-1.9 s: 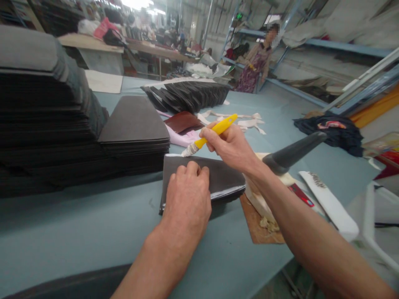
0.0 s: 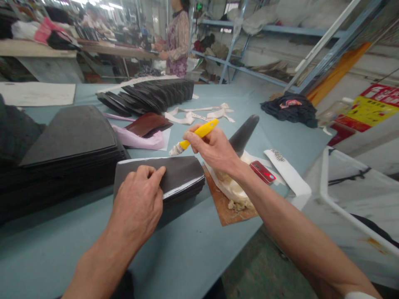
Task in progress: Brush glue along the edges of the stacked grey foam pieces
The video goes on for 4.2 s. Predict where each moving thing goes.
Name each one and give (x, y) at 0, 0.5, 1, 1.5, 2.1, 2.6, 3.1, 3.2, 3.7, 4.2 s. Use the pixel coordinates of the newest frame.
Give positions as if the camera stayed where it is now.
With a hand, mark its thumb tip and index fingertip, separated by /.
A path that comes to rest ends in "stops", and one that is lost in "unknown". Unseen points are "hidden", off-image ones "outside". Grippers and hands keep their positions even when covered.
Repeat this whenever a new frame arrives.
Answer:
yellow-handled glue brush: (194, 137) (205, 136) (214, 135) (153, 136) (177, 137) (199, 138) (216, 138) (222, 136) (270, 195) (254, 225)
left hand: (155, 182)/(164, 169) (155, 181)/(163, 170) (157, 182)/(164, 170) (155, 187)/(165, 172) (156, 186)/(165, 171) (156, 184)/(164, 170) (159, 179)/(165, 170) (165, 179)/(166, 170) (159, 207)/(163, 180) (153, 207)/(156, 181)
right hand: (180, 131)/(184, 142) (190, 132)/(193, 145) (197, 132)/(202, 145) (128, 132)/(146, 147) (157, 133)/(170, 146) (184, 134)/(192, 147) (199, 135)/(208, 148) (203, 134)/(213, 147) (260, 182)/(248, 191) (258, 214)/(242, 220)

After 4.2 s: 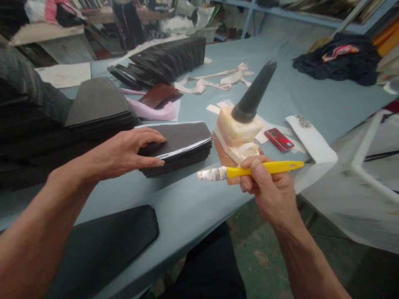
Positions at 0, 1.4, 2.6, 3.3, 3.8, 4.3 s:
yellow-handled glue brush: (249, 170) (251, 190) (191, 288) (22, 293) hidden outside
grey foam piece: (171, 139) (169, 135) (47, 232) outside outside (26, 268)
left hand: (163, 160)/(166, 143) (156, 155)/(164, 144) outside/(36, 239) outside outside/(45, 271) outside
right hand: (253, 159)/(240, 169) (256, 181)/(244, 186) outside outside unknown

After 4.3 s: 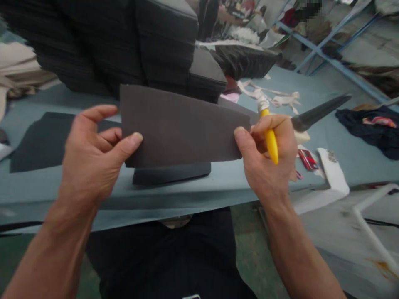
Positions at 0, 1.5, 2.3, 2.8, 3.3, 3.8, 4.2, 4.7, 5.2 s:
yellow-handled glue brush: (269, 130) (226, 150) (224, 150) (225, 150) (225, 150) (224, 150) stops
grey foam piece: (182, 129) (174, 158) stops
left hand: (146, 141)/(114, 112) (147, 159)/(148, 156) (148, 161)/(148, 161) (148, 162)/(149, 161) (149, 163)/(149, 160) (150, 165)/(149, 161) (149, 165)/(150, 162) stops
right hand: (235, 130)/(253, 137) (208, 155)/(218, 158) (208, 156)/(217, 159) stops

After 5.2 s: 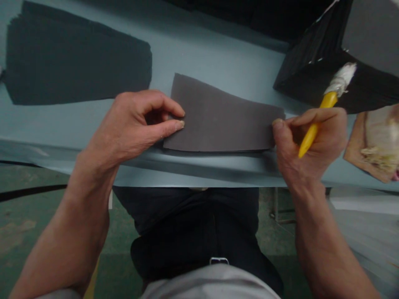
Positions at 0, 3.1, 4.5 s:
yellow-handled glue brush: (325, 109) (308, 113) (273, 115)
grey foam piece: (223, 119) (238, 120) (234, 114)
left hand: (183, 124)/(183, 119) (175, 120)/(170, 114) (210, 127)/(216, 102)
right hand: (274, 123)/(289, 128) (277, 129)/(274, 133) (244, 125)/(244, 131)

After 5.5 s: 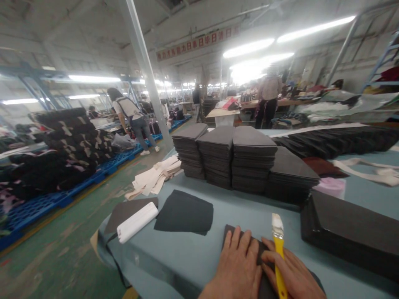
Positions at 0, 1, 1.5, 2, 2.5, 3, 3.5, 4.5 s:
yellow-handled glue brush: (279, 253) (282, 262) (282, 258) (282, 258) (281, 256) (227, 213) (204, 199) (314, 250)
dark fabric piece: (185, 213) (185, 213) (185, 213) (187, 209) (190, 211) (197, 235) (191, 229) (258, 260)
left hand: (268, 271)/(258, 241) (264, 271)/(250, 237) (226, 238)/(221, 218) (196, 225)/(193, 216) (192, 219)/(192, 216) (202, 238)/(204, 232) (180, 253)/(195, 252) (230, 239)/(224, 237)
right hand: (267, 265)/(262, 262) (268, 268)/(265, 266) (269, 266)/(266, 268) (269, 265)/(266, 267) (268, 263)/(265, 263) (205, 230)/(214, 223) (195, 212)/(193, 212) (293, 258)/(298, 257)

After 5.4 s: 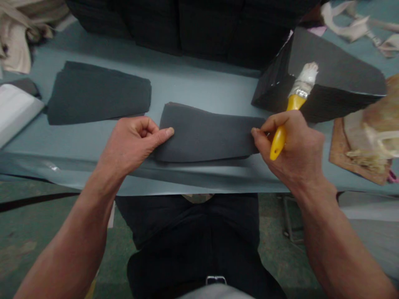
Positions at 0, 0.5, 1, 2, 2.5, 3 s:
yellow-handled glue brush: (292, 110) (288, 114) (289, 118) (288, 115) (262, 105) (253, 111)
dark fabric piece: (209, 136) (205, 132) (204, 133) (207, 130) (201, 131) (197, 131)
left hand: (174, 131)/(157, 144) (175, 128)/(157, 141) (170, 130)/(154, 139) (171, 156)/(159, 119) (169, 155)/(164, 118) (168, 158)/(167, 124)
right hand: (254, 132)/(261, 133) (260, 132)/(261, 133) (258, 133)/(260, 136) (244, 135)/(254, 137) (225, 135)/(237, 126) (219, 140)/(232, 130)

